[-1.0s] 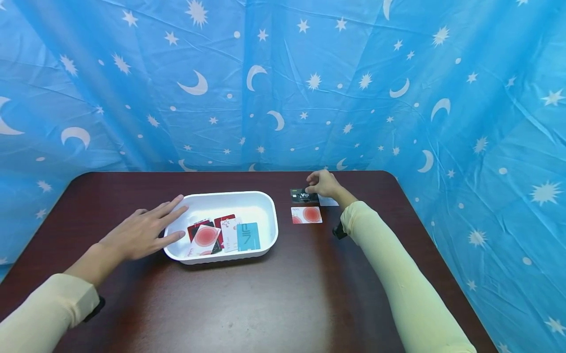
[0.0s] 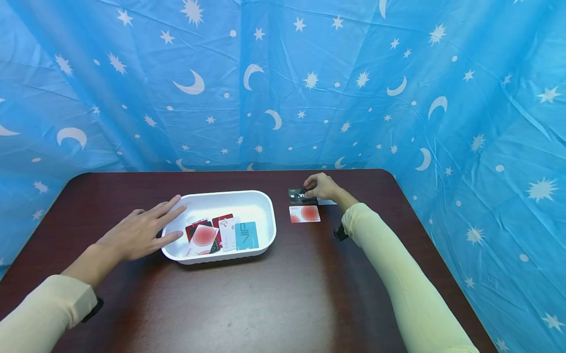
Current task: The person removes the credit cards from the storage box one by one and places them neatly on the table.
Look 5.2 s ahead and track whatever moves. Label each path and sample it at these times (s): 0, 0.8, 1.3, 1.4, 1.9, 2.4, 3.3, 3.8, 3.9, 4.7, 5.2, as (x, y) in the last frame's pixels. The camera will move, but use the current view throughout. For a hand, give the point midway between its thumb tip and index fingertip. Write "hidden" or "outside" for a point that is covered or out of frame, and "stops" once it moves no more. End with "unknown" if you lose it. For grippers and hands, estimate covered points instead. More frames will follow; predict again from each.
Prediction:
teal VIP card: (246, 235) (246, 235) (246, 235) (246, 235) (246, 235) (246, 235) (246, 235) (246, 236) (246, 235) (251, 233) (255, 225)
right hand: (298, 192) (298, 193) (286, 180) (279, 178) (248, 192) (238, 209) (228, 222) (228, 226) (229, 225) (239, 224) (250, 212)

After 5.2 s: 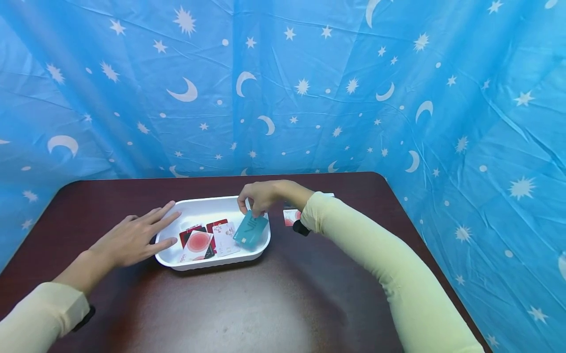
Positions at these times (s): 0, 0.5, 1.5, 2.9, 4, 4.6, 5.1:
teal VIP card: (250, 229) (264, 210) (319, 200) (331, 215) stops
right hand: (245, 216) (267, 199) (321, 193) (334, 209) (333, 209) (324, 193) (289, 184)

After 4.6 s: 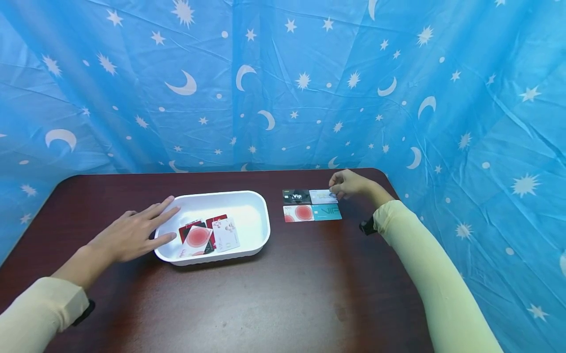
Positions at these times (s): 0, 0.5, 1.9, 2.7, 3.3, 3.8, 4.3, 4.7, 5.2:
pale pink floral card: (225, 234) (225, 234) (225, 234) (225, 234) (226, 235) (226, 239) (228, 237) (230, 235) (242, 226)
right hand: (324, 189) (289, 179) (218, 207) (210, 220) (211, 223) (211, 229) (217, 227) (222, 223) (238, 212)

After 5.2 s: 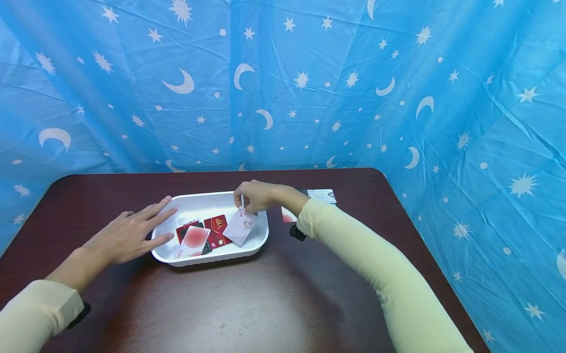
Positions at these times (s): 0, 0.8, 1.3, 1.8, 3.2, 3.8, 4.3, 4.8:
pale pink floral card: (240, 227) (274, 197) (291, 198) (301, 210) (303, 229) (302, 230) stops
right hand: (236, 212) (276, 185) (295, 187) (305, 199) (308, 223) (306, 224) stops

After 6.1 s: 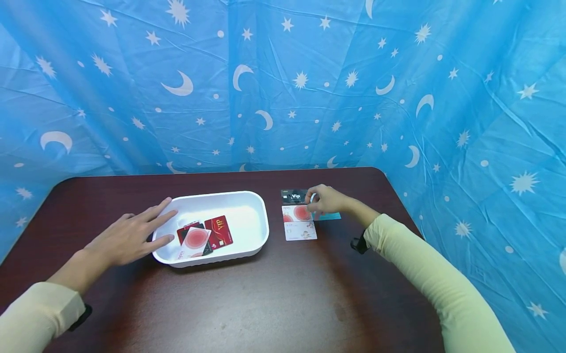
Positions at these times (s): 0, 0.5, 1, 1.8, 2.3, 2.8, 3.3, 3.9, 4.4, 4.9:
right hand: (300, 208) (269, 182) (243, 194) (223, 203) (213, 212) (206, 217) (204, 219) (205, 224) (206, 227) (208, 231)

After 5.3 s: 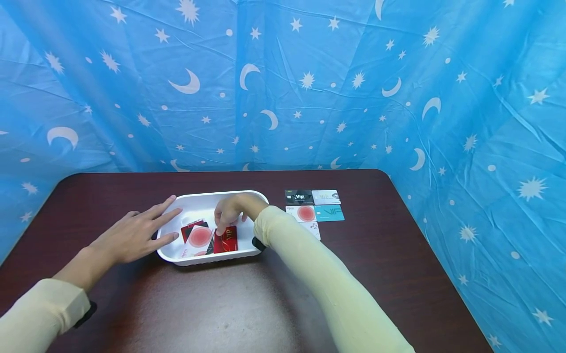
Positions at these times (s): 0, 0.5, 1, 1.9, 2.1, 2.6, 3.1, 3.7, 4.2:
red VIP card with gold lettering: (225, 238) (226, 237) (227, 236) (237, 232) (243, 227) (264, 208) (286, 202) (312, 212) (329, 218)
right hand: (213, 231) (214, 230) (215, 226) (239, 222) (246, 217) (268, 203) (289, 199) (313, 207) (330, 213)

